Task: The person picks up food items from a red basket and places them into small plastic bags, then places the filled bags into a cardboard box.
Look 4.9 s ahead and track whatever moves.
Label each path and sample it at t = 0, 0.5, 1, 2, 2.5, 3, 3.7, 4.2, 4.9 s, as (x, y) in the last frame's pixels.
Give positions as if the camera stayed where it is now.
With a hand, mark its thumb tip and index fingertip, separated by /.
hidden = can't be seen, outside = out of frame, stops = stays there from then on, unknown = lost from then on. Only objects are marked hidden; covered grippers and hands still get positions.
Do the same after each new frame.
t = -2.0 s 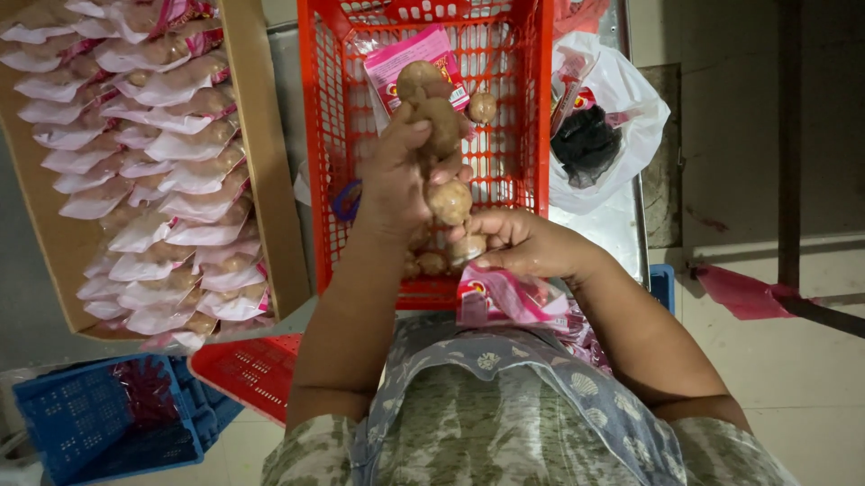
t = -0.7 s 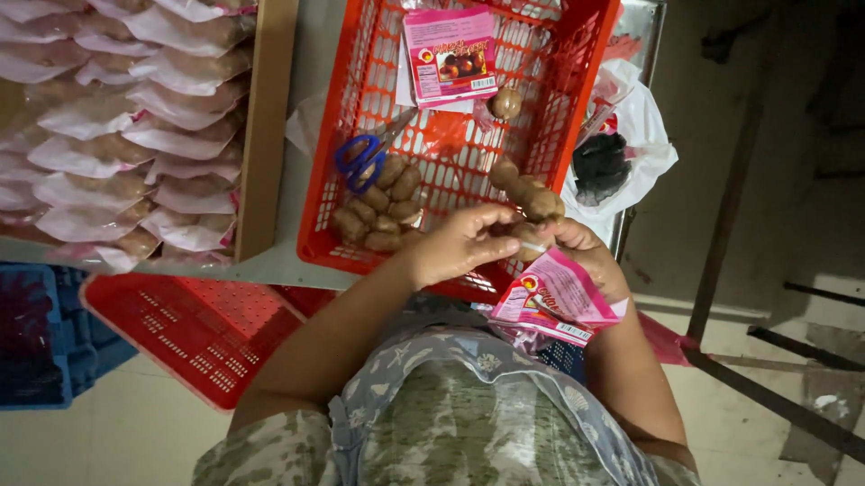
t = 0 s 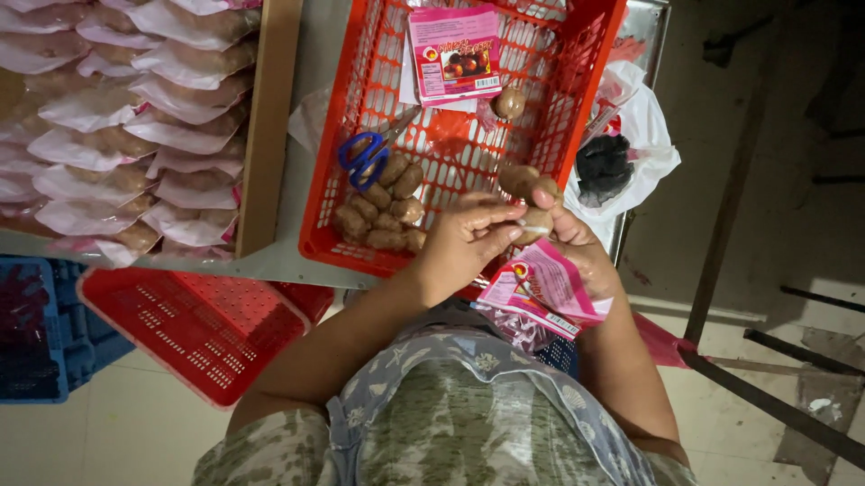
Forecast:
string of brown sausage links: (530, 203) (525, 196) (513, 204) (535, 193) (545, 191) (528, 198) (510, 211) (474, 254) (425, 175)
pink printed plastic bag: (543, 290) (521, 275) (525, 275) (566, 274) (574, 274) (558, 276) (543, 285) (529, 305) (535, 209)
small white strip: (534, 228) (522, 219) (474, 199) (502, 215) (407, 175) hidden hidden hidden hidden
left hand: (516, 227)/(519, 202) (516, 223)/(514, 202) (466, 191)/(469, 183) (504, 221)/(507, 214) (413, 184)/(415, 154) (318, 205)/(316, 167) (326, 194)/(276, 134) (456, 263)/(482, 226) (443, 213)/(446, 168)
right hand: (537, 249)/(532, 193) (514, 235)/(514, 184) (518, 228)/(513, 184) (556, 227)/(537, 189) (585, 247)/(564, 214) (557, 228)/(530, 193) (535, 238)/(503, 206) (492, 269)/(462, 258) (545, 175)/(543, 148)

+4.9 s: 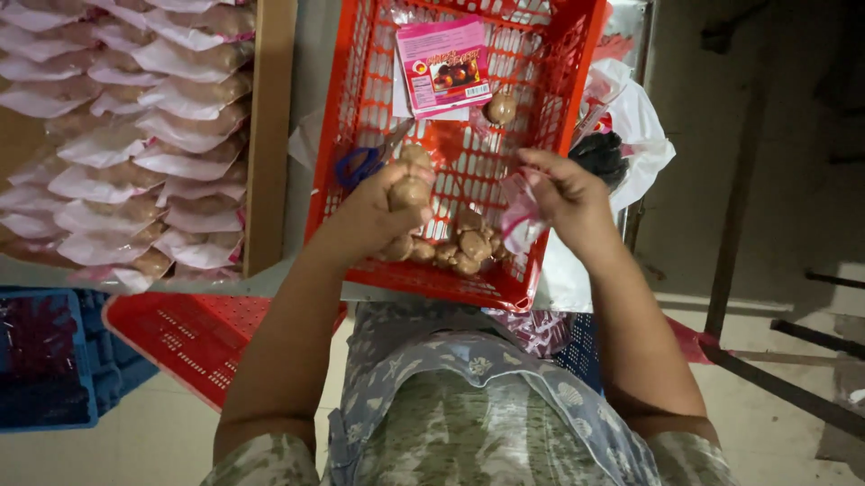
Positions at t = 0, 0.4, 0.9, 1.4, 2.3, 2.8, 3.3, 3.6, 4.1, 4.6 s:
string of brown sausage links: (409, 186) (451, 228) (462, 233) (460, 236) (458, 227) (443, 207) (449, 185) (453, 191) (453, 196) (474, 194)
pink printed plastic bag: (522, 212) (479, 213) (487, 219) (467, 219) (470, 198) (475, 174) (466, 174) (467, 181) (458, 197) (475, 188)
left hand: (430, 222)/(430, 178) (441, 276)/(460, 250) (445, 269)/(452, 258) (450, 261)/(463, 245) (468, 244)/(473, 194) (440, 213)/(444, 197) (443, 202)/(430, 164) (442, 200)/(434, 159) (450, 199)/(445, 188) (445, 182)/(456, 159)
right hand: (529, 177)/(524, 152) (495, 179)/(495, 169) (484, 178)/(481, 172) (465, 188)/(460, 187) (470, 187)/(465, 190) (453, 199)/(453, 192) (508, 168)/(519, 126) (479, 175)/(474, 166) (451, 221)/(469, 173) (486, 181)/(472, 178)

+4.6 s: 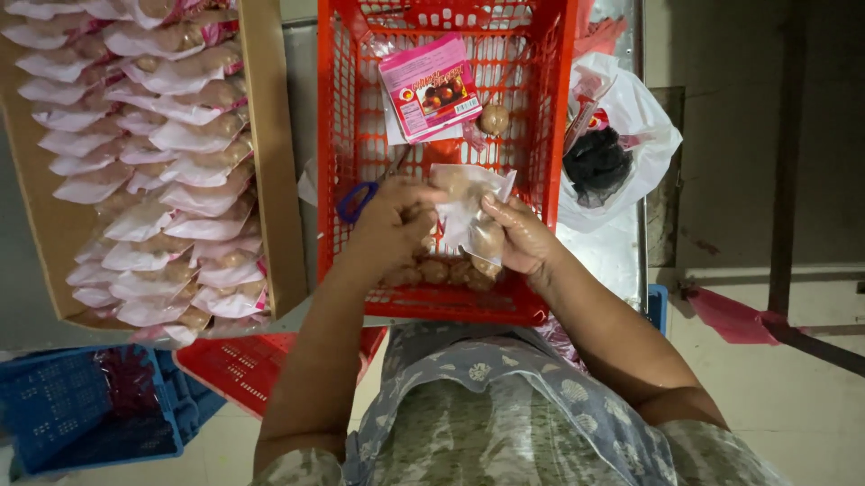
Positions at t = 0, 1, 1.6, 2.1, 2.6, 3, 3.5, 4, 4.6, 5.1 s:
string of brown sausage links: (470, 216) (478, 194) (474, 203) (454, 203) (463, 206) (469, 207) (476, 204) (466, 217) (467, 226) (470, 239)
pink printed plastic bag: (470, 209) (481, 188) (478, 199) (456, 203) (461, 206) (465, 207) (470, 200) (460, 215) (466, 222) (463, 232)
left hand: (434, 213)/(443, 188) (441, 191)/(415, 175) (449, 166)/(440, 154) (424, 164)/(423, 166) (422, 168)/(427, 187) (430, 183)/(434, 190) (439, 227)/(422, 221) (428, 230)/(405, 200) (452, 196)/(438, 206) (376, 194)/(396, 188)
right hand: (483, 198)/(471, 196) (503, 178)/(477, 166) (468, 207)/(461, 174) (527, 189)/(466, 176) (462, 202)/(473, 217) (481, 191)/(460, 190) (482, 202)/(467, 185) (497, 198)/(459, 181) (451, 216)/(455, 200) (486, 201)/(464, 199)

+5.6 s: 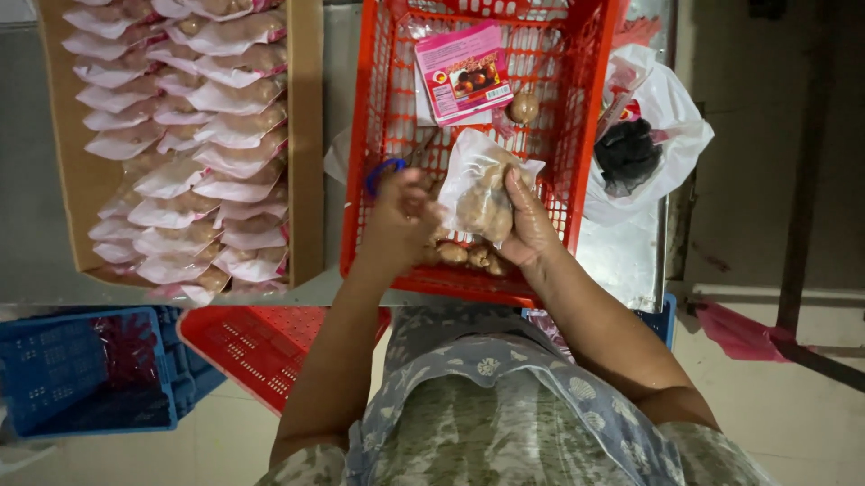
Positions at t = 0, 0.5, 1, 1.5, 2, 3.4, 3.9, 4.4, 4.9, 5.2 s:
string of brown sausage links: (487, 200) (452, 219) (369, 232) (98, 142) (126, 162) (159, 150) stops
pink printed plastic bag: (482, 188) (450, 206) (370, 227) (96, 146) (130, 162) (149, 148) stops
pink printed plastic bag: (464, 73) (464, 73) (464, 73) (464, 73) (464, 73) (473, 59) (485, 68) (538, 64) (515, 99) (557, 44)
white paper sheet: (424, 109) (424, 109) (424, 109) (424, 109) (424, 109) (486, 57) (482, 49) hidden hidden hidden
stack of pink printed bags: hidden hidden hidden hidden hidden (442, 59) (470, 65) (486, 40) (493, 54) (493, 54)
left hand: (443, 214)/(413, 173) (441, 192)/(405, 168) (327, 190)/(331, 185) (2, 139)/(21, 141) (157, 174)/(156, 172) (475, 104)/(448, 62) (446, 43)/(478, 31) (482, 29)/(471, 5) (490, 85)/(491, 88) (483, 90)/(454, 61)
right hand: (508, 165)/(488, 171) (472, 182)/(450, 188) (467, 177)/(410, 170) (438, 167)/(439, 158) (459, 112)/(466, 93) (484, 75)/(482, 76) (502, 64)/outside (534, 35)/(556, 67) (519, 65)/(532, 82) (589, 30)/(587, 54)

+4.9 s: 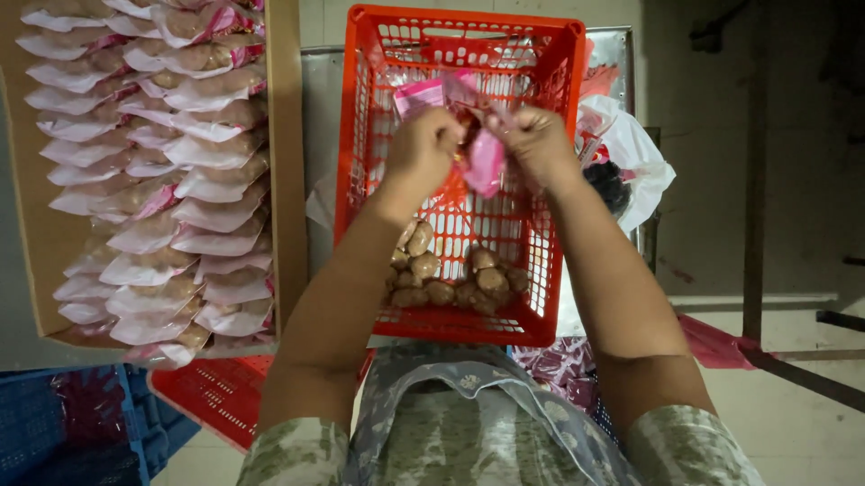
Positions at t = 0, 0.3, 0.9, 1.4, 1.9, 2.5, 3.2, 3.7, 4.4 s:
pink printed plastic bag: (484, 142) (520, 96) (612, 122) (524, 165) (497, 182) (479, 193) (475, 202) (538, 204) (604, 237)
left hand: (460, 138)/(460, 140) (453, 145)/(424, 115) (443, 129)/(408, 114) (545, 208)/(526, 179) (484, 200)/(481, 196) (471, 219)/(470, 195) (458, 208)/(451, 208) (487, 227)/(483, 211) (491, 286)/(492, 258)
right hand: (486, 119)/(499, 134) (548, 96)/(548, 117) (648, 124)/(641, 146) (536, 154)/(544, 181) (498, 188)/(520, 194) (498, 208)/(494, 173) (497, 232)/(493, 231) (567, 184)/(550, 178) (667, 215)/(656, 203)

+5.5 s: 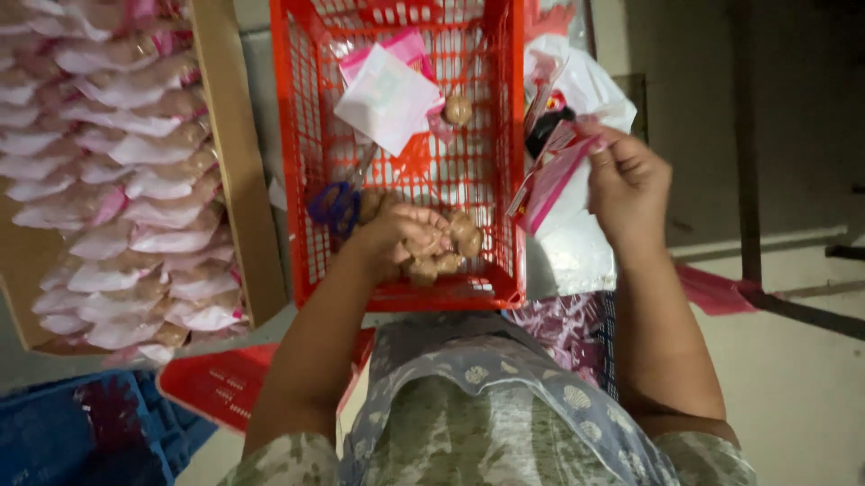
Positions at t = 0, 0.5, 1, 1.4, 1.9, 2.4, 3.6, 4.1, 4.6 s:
pink printed plastic bag: (554, 175) (482, 162) (449, 157) (438, 166) (437, 166) (436, 181) (440, 178) (432, 190) (403, 193)
string of brown sausage links: (435, 246) (405, 211) (426, 224) (423, 229) (415, 233) (415, 248) (414, 242) (419, 214) (408, 200)
left hand: (436, 237)/(447, 234) (405, 233)/(415, 213) (421, 222)/(434, 209) (415, 233)/(423, 221) (408, 231)/(414, 221) (406, 253)/(411, 244) (432, 211)/(428, 209) (428, 204)/(418, 206) (409, 211)/(402, 200)
right hand: (594, 137)/(580, 126) (496, 111)/(487, 102) (463, 113)/(451, 103) (447, 128)/(435, 121) (449, 124)/(437, 113) (437, 137)/(427, 125) (423, 193)/(409, 177) (428, 196)/(419, 182) (461, 165)/(473, 108)

